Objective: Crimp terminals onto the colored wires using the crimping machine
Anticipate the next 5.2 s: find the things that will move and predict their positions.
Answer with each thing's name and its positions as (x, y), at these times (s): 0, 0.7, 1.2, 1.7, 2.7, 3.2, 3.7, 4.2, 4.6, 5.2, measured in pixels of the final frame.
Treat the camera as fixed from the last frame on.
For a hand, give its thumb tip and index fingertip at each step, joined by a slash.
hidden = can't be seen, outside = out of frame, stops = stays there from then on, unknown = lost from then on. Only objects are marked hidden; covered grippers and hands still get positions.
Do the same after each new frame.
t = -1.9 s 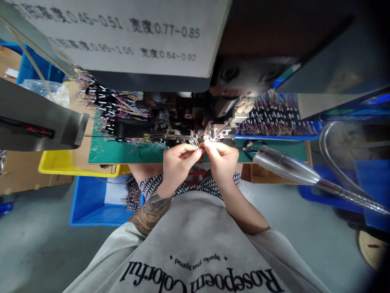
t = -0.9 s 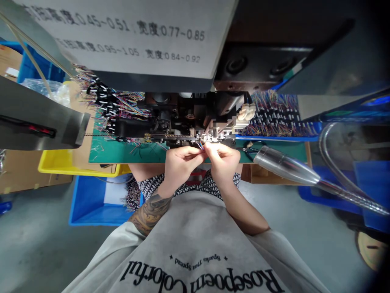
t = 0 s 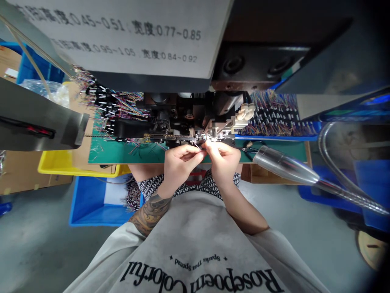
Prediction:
multicolored wire harness with black sleeve: (199, 147) (200, 146) (198, 147) (198, 146) (194, 164) (117, 158) (127, 142) (123, 144) stops
left hand: (206, 154)/(203, 154) (204, 152)/(201, 154) (205, 152)/(201, 153) (203, 150)/(201, 151) (197, 156)/(197, 157) (127, 149)/(127, 144) (127, 149)/(126, 141) (138, 158)/(135, 158) (207, 167)/(205, 164) (205, 172)/(204, 169)
right hand: (208, 142)/(203, 149) (207, 140)/(204, 152) (203, 144)/(202, 158) (205, 141)/(202, 154) (201, 171)/(195, 158) (294, 163)/(288, 166) (301, 110)/(300, 116) (309, 120)/(307, 126) (203, 159)/(199, 157) (197, 161)/(198, 164)

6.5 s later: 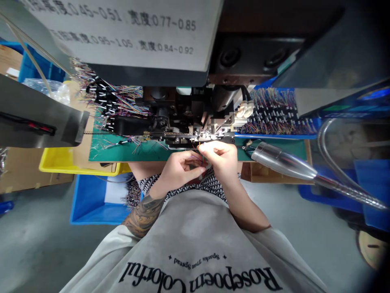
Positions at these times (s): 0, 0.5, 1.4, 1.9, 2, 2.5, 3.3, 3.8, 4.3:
multicolored wire harness with black sleeve: (198, 161) (196, 154) (192, 150) stops
left hand: (206, 168)/(204, 163) (206, 157)/(202, 153) (200, 151)/(197, 153) (198, 149)/(196, 150) (200, 150)/(198, 151) stops
right hand: (199, 147)/(199, 150) (200, 144)/(199, 146) (201, 138)/(195, 148) (200, 141)/(195, 150) (198, 144)/(194, 148) (205, 139)/(198, 147) (205, 140)/(199, 149) (202, 142)/(197, 148) (206, 139)/(205, 153)

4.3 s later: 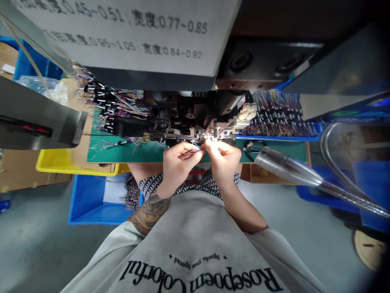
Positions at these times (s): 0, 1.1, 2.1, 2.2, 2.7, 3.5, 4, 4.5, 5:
right hand: (207, 141)/(206, 155) (206, 140)/(203, 151) (206, 140)/(204, 152) (205, 141)/(203, 153) (207, 142)/(205, 150) (207, 142)/(205, 151) (207, 141)/(205, 152) (204, 147)/(199, 149) (206, 140)/(200, 148)

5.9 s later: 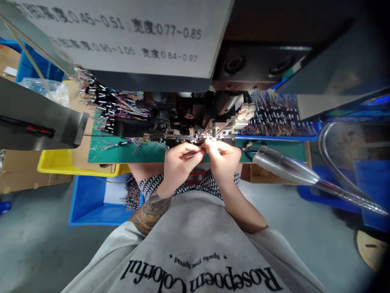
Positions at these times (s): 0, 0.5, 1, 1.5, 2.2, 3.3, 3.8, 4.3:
multicolored wire harness with black sleeve: (196, 152) (195, 152) (198, 156) (202, 165) (206, 167) (205, 168) (212, 173) (205, 163)
left hand: (205, 153)/(201, 152) (203, 153)/(200, 152) (205, 160)/(202, 157) (210, 171)/(203, 166) (213, 176)/(208, 169) (210, 176)/(211, 179) (216, 180)/(217, 183) (209, 171)/(210, 169)
right hand: (207, 140)/(204, 151) (203, 142)/(201, 151) (206, 147)/(203, 152) (208, 154)/(204, 155) (207, 155)/(205, 157) (218, 166)/(218, 171) (248, 171)/(241, 176) unknown

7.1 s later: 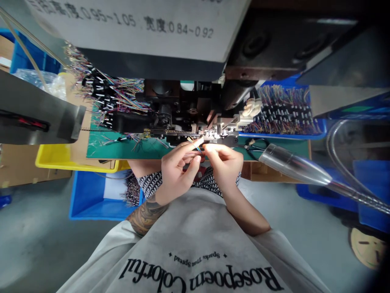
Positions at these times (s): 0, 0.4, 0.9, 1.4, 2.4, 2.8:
multicolored wire harness with black sleeve: (200, 151) (201, 155) (208, 160) (207, 162) (210, 165) (211, 165)
left hand: (201, 158)/(204, 141) (202, 164)/(200, 141) (212, 172)/(198, 136) (212, 173)/(210, 151) (218, 178)/(224, 149) (217, 178)/(224, 148)
right hand: (206, 146)/(202, 147) (201, 158)/(199, 159) (207, 157)/(206, 162) (210, 155)/(210, 160) (216, 157)/(213, 162) (217, 157)/(214, 161)

